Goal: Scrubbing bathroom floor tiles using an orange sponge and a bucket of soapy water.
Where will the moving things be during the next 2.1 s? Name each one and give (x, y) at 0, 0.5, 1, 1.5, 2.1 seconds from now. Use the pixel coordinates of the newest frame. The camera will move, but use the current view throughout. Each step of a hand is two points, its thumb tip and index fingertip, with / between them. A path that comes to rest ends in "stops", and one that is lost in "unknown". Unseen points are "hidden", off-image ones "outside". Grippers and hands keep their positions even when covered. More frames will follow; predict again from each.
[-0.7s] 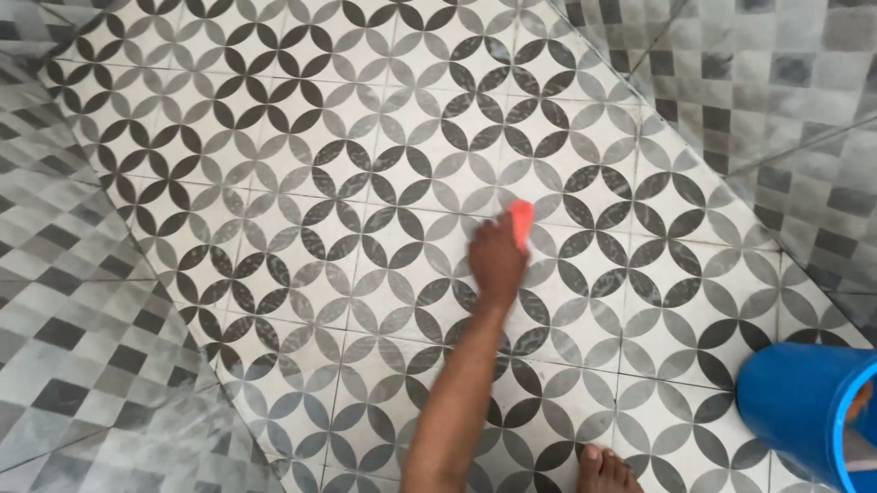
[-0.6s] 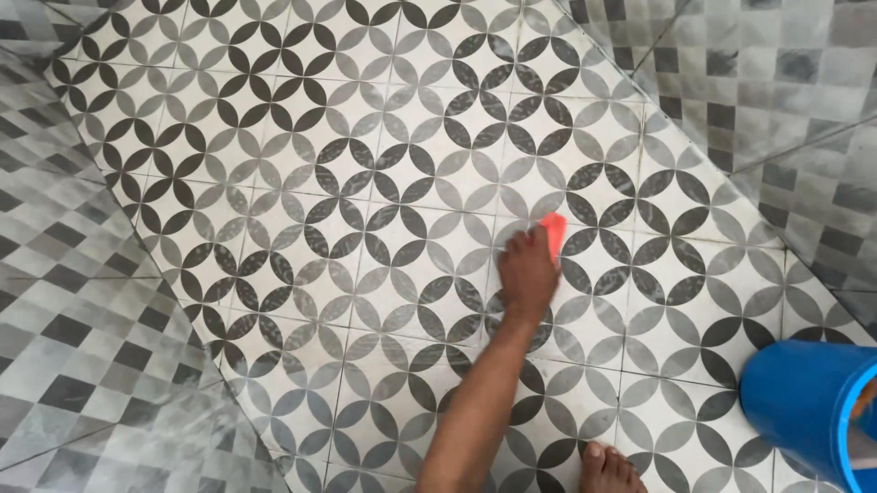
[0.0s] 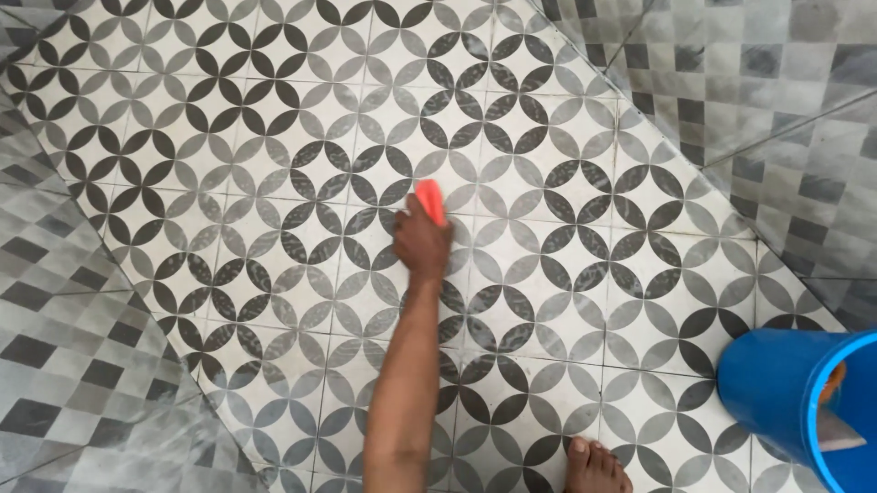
orange sponge: (430, 204) (482, 213) (510, 218) (399, 205) (322, 221)
left hand: (449, 223)/(413, 202) (498, 236)/(469, 209) (520, 242)/(495, 216) (417, 225)/(377, 199) (343, 233)/(303, 225)

